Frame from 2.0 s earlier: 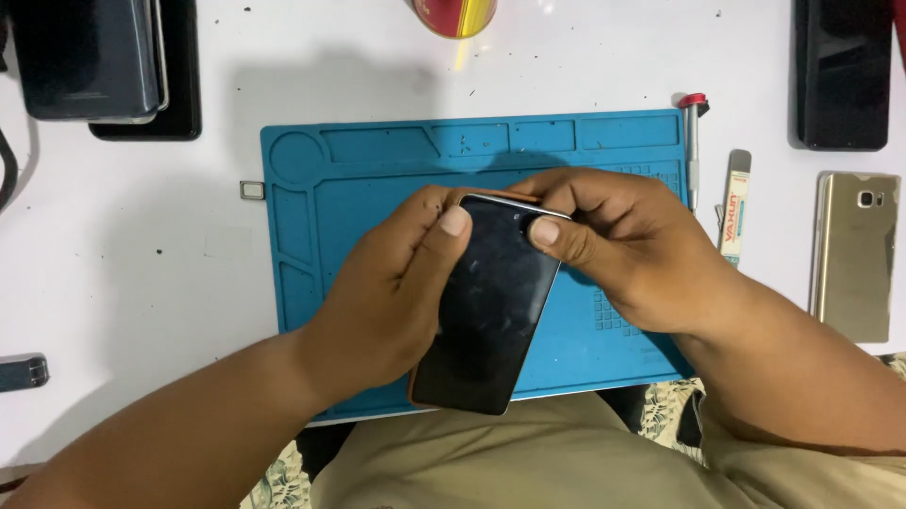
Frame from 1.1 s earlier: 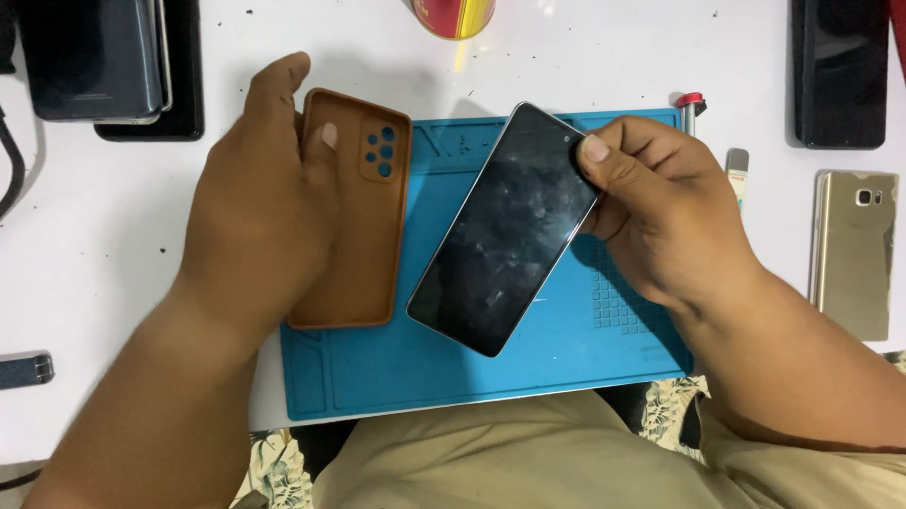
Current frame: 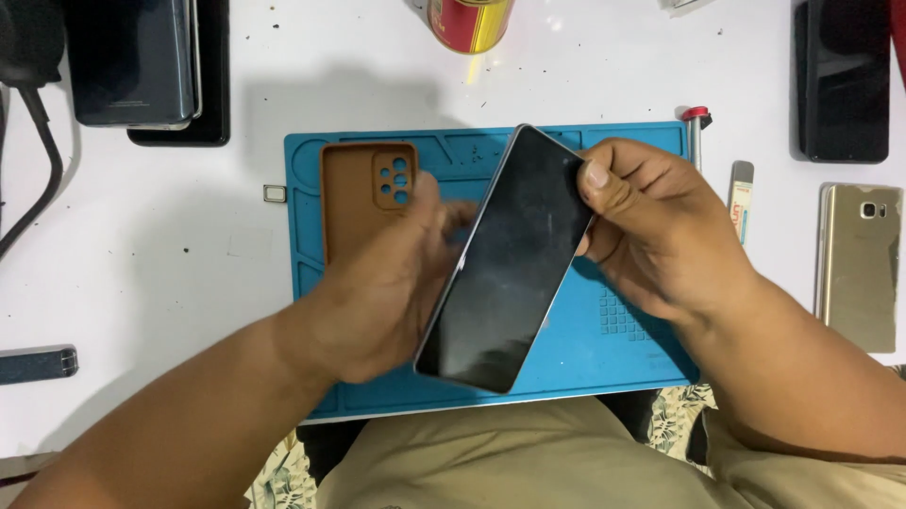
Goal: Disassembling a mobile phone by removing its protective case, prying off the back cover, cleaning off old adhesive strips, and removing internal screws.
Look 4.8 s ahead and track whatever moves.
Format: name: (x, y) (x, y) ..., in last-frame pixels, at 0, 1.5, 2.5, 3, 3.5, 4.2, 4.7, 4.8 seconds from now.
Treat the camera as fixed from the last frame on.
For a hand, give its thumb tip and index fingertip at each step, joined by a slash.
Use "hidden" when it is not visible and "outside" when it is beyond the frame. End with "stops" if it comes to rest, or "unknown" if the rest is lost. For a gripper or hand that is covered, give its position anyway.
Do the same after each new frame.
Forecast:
light blue smartphone: (507, 260) (494, 274) (480, 278) (467, 265) (462, 267) stops
left hand: (421, 177)/(505, 226) (508, 261)/(485, 231) (498, 251)/(495, 226) (481, 235)/(486, 222) (479, 237)/(479, 226) stops
right hand: (589, 172)/(583, 203) (551, 204)/(532, 224) outside unknown

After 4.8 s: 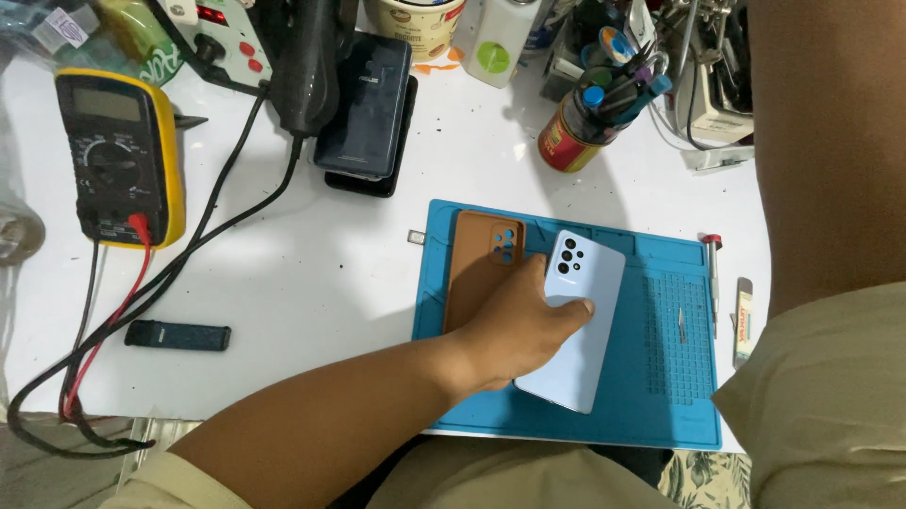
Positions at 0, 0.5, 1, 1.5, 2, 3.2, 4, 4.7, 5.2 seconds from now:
light blue smartphone: (571, 321) (569, 321) (569, 323) (568, 314) (571, 324) (589, 334) (580, 318) (586, 337) (589, 333)
thin pink plastic pry card: hidden hidden hidden hidden hidden (639, 291) (689, 311) (681, 324) (676, 317)
left hand: (589, 299)/(582, 294) (589, 300)/(579, 295) (587, 302)/(578, 299) (584, 296)/(574, 296) (586, 305)/(566, 309) (611, 319)/(597, 333) (608, 309)/(571, 270) (603, 332)/(595, 313) (607, 334)/(598, 296)
right hand: (624, 31)/(634, 20) (627, 41)/(636, 29) (638, 72)/(646, 59) (639, 127)/(642, 116) (839, 116)/(837, 98) (637, 336)/(691, 238) (674, 296)/(648, 289) (649, 314)/(639, 323) (641, 307)/(633, 321)

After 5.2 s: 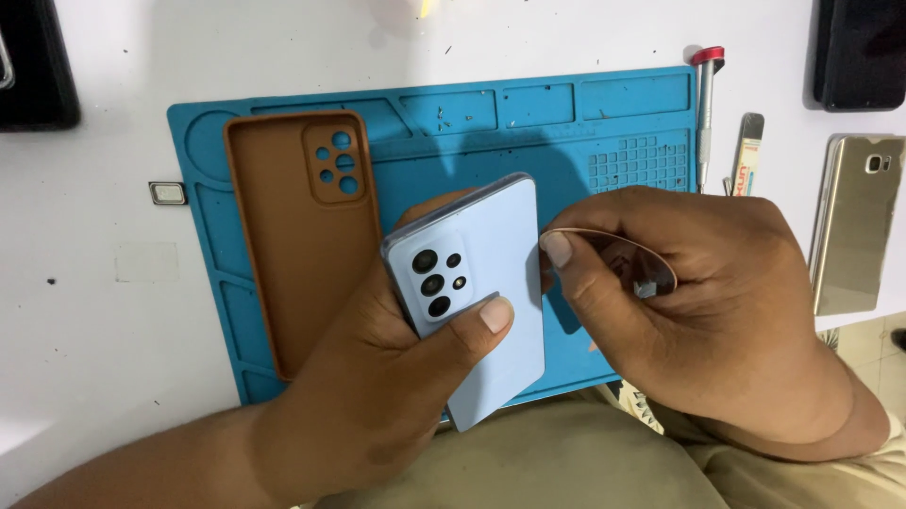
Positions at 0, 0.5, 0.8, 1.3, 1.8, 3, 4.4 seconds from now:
light blue smartphone: (477, 297) (474, 297) (466, 304) (456, 305) (453, 304) (448, 306) (438, 289)
thin pink plastic pry card: (626, 246) (625, 246) (632, 229) (615, 230) (611, 238) (593, 235) (582, 256)
left hand: (499, 308)/(496, 215) (495, 305)/(486, 211) (499, 295)/(492, 246) (494, 291)/(460, 233) (494, 287)/(462, 225) (489, 276)/(458, 239) (471, 255)/(443, 223)
right hand: (564, 236)/(552, 259) (561, 231)/(548, 263) (547, 226)/(539, 265) (536, 222)/(532, 252) (536, 235)/(525, 264) (525, 233)/(519, 270) (518, 251)/(514, 283)

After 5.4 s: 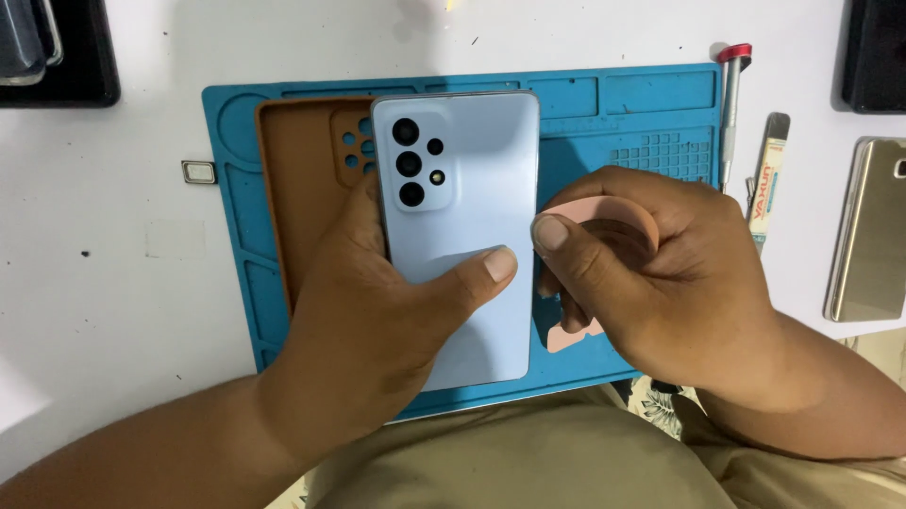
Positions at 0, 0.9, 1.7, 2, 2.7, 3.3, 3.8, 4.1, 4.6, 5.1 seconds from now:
light blue smartphone: (459, 240) (454, 241) (447, 233) (446, 232) (449, 232) (448, 234) (423, 210) (420, 206) (403, 187) (418, 178)
thin pink plastic pry card: (603, 221) (599, 233) (596, 239) (593, 244) (598, 240) (594, 244) (574, 261) (577, 254) (567, 268) (573, 254)
left hand: (504, 257)/(461, 189) (498, 256)/(465, 178) (494, 248)/(457, 184) (493, 244)/(450, 183) (496, 250)/(451, 179) (496, 251)/(454, 180) (471, 222)/(430, 156) (474, 220)/(432, 147) (452, 207)/(371, 124) (456, 208)/(424, 129)
right hand: (543, 220)/(539, 253) (538, 232)/(532, 264) (535, 240)/(528, 274) (533, 245)/(528, 280) (539, 232)/(537, 281) (534, 241)/(532, 280) (522, 260)/(523, 298) (519, 254)/(522, 294) (512, 268)/(515, 304) (514, 270)/(517, 287)

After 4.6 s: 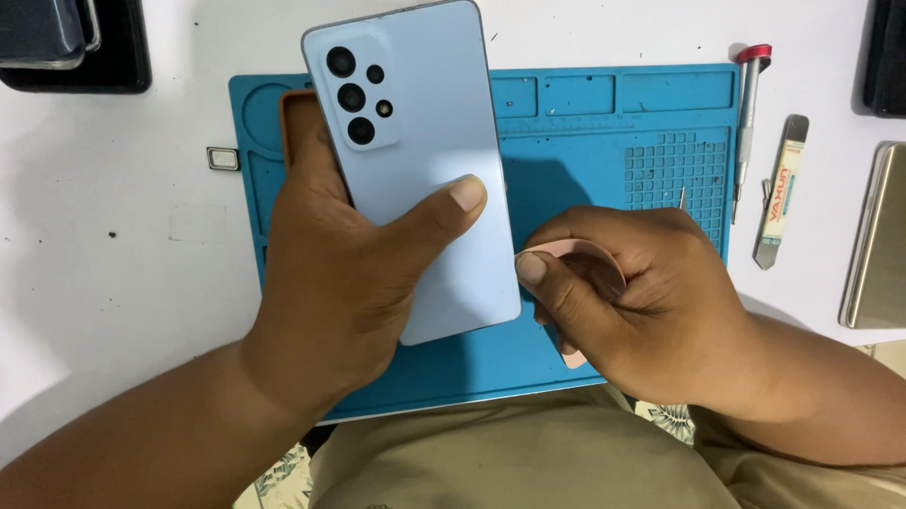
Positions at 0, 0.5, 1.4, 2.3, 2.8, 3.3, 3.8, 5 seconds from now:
light blue smartphone: (422, 171) (437, 163) (437, 119) (454, 121) (578, 320) (513, 444) (512, 375) (505, 328)
thin pink plastic pry card: (580, 257) (587, 245) (587, 242) (659, 212) (809, 263) (634, 313) (626, 220) (655, 202)
left hand: (470, 189)/(393, 109) (475, 188)/(443, 117) (483, 232)/(455, 117) (432, 185)/(473, 130) (292, 178)/(619, 286) (586, 430)/(599, 416) (571, 322)/(589, 293) (546, 269)/(563, 251)
right hand: (526, 256)/(528, 292) (527, 259)/(530, 277) (538, 238)/(529, 267) (607, 211)/(606, 250) (755, 316)/(763, 332) (627, 343)/(649, 375) (580, 239)/(590, 270) (609, 216)/(619, 248)

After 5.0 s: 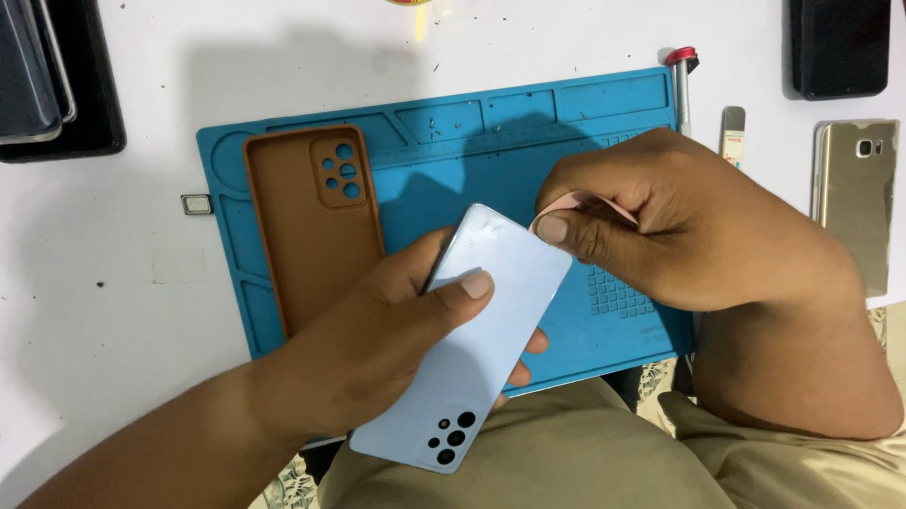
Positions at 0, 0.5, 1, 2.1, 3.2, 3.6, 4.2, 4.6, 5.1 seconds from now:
light blue smartphone: (463, 336) (455, 324) (453, 325) (452, 325) (463, 355) (465, 361) (447, 328) (441, 301) (437, 286)
thin pink plastic pry card: (583, 206) (586, 194) (586, 198) (582, 196) (558, 221) (555, 223) (572, 204) (565, 180) (562, 233)
left hand: (484, 278)/(518, 259) (472, 261)/(501, 253) (472, 265)/(500, 245) (467, 261)/(497, 243) (495, 299)/(524, 271) (501, 307)/(531, 279) (469, 266)/(501, 243) (444, 238)/(483, 207) (460, 233)/(470, 206)
right hand: (543, 224)/(559, 252) (544, 208)/(563, 240) (547, 212)/(565, 248) (539, 208)/(550, 238) (516, 228)/(535, 260) (511, 230)/(530, 262) (533, 211)/(530, 239) (537, 186)/(510, 210) (520, 176)/(549, 214)

